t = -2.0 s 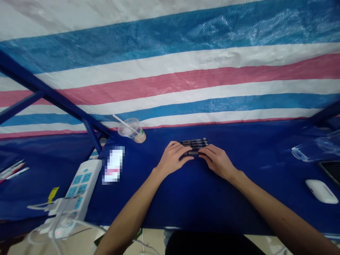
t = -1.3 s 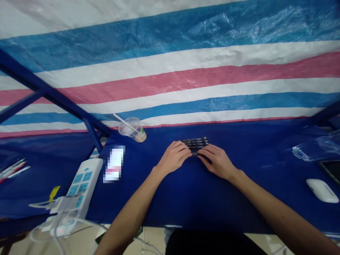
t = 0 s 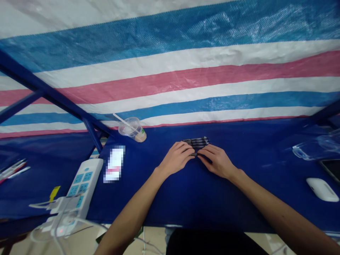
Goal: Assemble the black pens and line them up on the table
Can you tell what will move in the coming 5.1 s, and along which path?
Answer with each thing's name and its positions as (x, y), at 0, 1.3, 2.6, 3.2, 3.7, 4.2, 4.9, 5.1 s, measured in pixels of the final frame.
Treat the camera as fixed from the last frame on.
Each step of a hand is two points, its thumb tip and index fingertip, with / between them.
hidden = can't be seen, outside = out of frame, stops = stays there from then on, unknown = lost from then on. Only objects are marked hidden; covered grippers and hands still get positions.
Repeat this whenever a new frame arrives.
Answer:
left hand: (194, 156)/(195, 153) (188, 150)/(189, 148) (194, 154)/(192, 154) (193, 154)/(193, 150) (194, 156)/(192, 149) (192, 154)/(192, 152) stops
right hand: (200, 157)/(196, 155) (205, 151)/(200, 149) (200, 155)/(199, 155) (201, 154)/(200, 153) stops

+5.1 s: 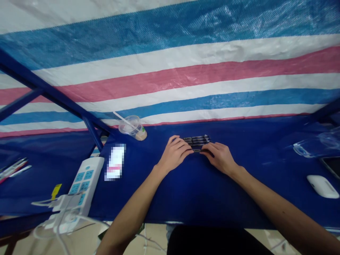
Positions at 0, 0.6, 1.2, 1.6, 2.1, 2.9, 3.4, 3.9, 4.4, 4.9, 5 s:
black pen: (197, 151) (197, 151) (197, 150) (197, 150) (197, 151) (200, 146) (200, 147) (194, 142) (195, 134) (193, 139) (193, 141)
black pen: (198, 145) (198, 145) (198, 145) (198, 145) (198, 145) (198, 145) (198, 145) (198, 145) (198, 145) (193, 147) (193, 150)
black pen: (198, 142) (198, 142) (198, 142) (198, 142) (198, 142) (198, 142) (198, 142) (198, 142) (198, 142) (193, 145) (193, 148)
black pen: (197, 140) (197, 140) (197, 140) (197, 140) (197, 140) (197, 140) (197, 140) (197, 140) (197, 140) (193, 143) (193, 146)
black pen: (197, 137) (197, 137) (197, 137) (197, 137) (197, 137) (197, 137) (197, 137) (197, 137) (197, 137) (193, 142) (193, 144)
left hand: (193, 151)/(192, 151) (195, 152)/(192, 152) (193, 151)/(191, 150) (193, 151)/(192, 148) (194, 153)/(192, 151) (191, 149)/(189, 147) (191, 150)/(190, 149) (184, 143)/(183, 142) (189, 148)/(187, 134) (189, 150)/(189, 137) (190, 153)/(190, 140)
right hand: (201, 151)/(202, 151) (201, 152)/(202, 153) (201, 152)/(201, 152) (202, 152)/(200, 150) (201, 151)/(200, 151) (220, 134)/(204, 145) (215, 137)/(209, 148) (205, 144)/(202, 141) (203, 131)/(199, 131) (195, 148)/(193, 138) (196, 151)/(194, 141)

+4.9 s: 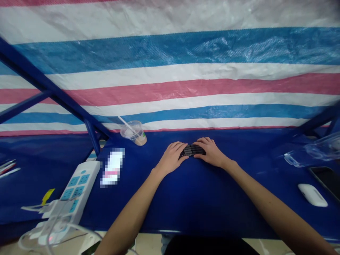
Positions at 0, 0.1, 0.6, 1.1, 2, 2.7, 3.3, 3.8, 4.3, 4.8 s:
black pen: (193, 154) (193, 156) (196, 162) (194, 161) (196, 157) stops
black pen: (193, 152) (193, 154) (196, 159) (194, 158) hidden hidden hidden hidden hidden hidden
black pen: (193, 149) (193, 152) (196, 157) (194, 155) hidden hidden hidden hidden hidden hidden
left hand: (189, 157)/(189, 144) (190, 159)/(190, 147) (191, 165)/(194, 152) (192, 163)/(193, 154) (189, 157)/(192, 154) (190, 157)/(190, 158) (190, 155)/(184, 164) (190, 155)/(190, 155) stops
right hand: (194, 155)/(192, 145) (195, 158)/(194, 148) (199, 164)/(197, 150) (198, 167)/(197, 165) (203, 157)/(200, 156) (202, 158)/(199, 158) (202, 158)/(199, 158) (204, 156)/(199, 153) stops

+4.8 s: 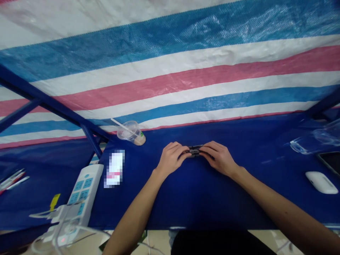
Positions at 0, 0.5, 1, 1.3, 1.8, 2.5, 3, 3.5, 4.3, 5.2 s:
left hand: (191, 153)/(189, 150) (191, 154)/(191, 149) (191, 155)/(191, 151) (192, 156)/(192, 149) (191, 155)/(192, 152) (191, 156)/(192, 153) (191, 155)/(192, 153) (189, 153)/(190, 152) (182, 145)/(183, 144) (191, 152)/(190, 150)
right hand: (202, 153)/(198, 150) (203, 153)/(198, 151) (202, 154)/(198, 152) (202, 155)/(197, 152) (202, 155)/(197, 153) (202, 156)/(198, 153) (201, 155)/(198, 153) (202, 154)/(198, 151) (208, 145)/(204, 144) (203, 151)/(200, 149)

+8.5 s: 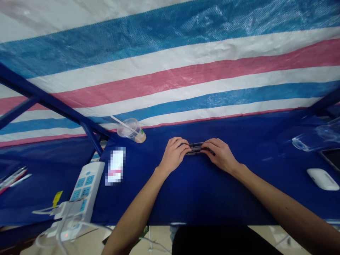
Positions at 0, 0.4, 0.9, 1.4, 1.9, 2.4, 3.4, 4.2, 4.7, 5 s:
black pen: (196, 149) (196, 149) (196, 149) (196, 146) (196, 147) (197, 145) (201, 144) (197, 140) stops
left hand: (191, 149)/(191, 149) (192, 150)/(191, 147) (192, 150)/(192, 150) (189, 147)/(189, 146) (190, 148)/(189, 147) (189, 147)/(188, 147) (190, 149)/(190, 148) (184, 143)/(187, 139) (184, 142)/(187, 141) (186, 144)/(188, 142)
right hand: (202, 149)/(201, 149) (202, 150)/(201, 149) (202, 150)/(202, 150) (202, 148)/(201, 145) (203, 147)/(202, 147) (204, 147)/(204, 144) (218, 132)/(211, 143) (209, 137)/(207, 138) (207, 137)/(204, 139) (206, 139)/(203, 138)

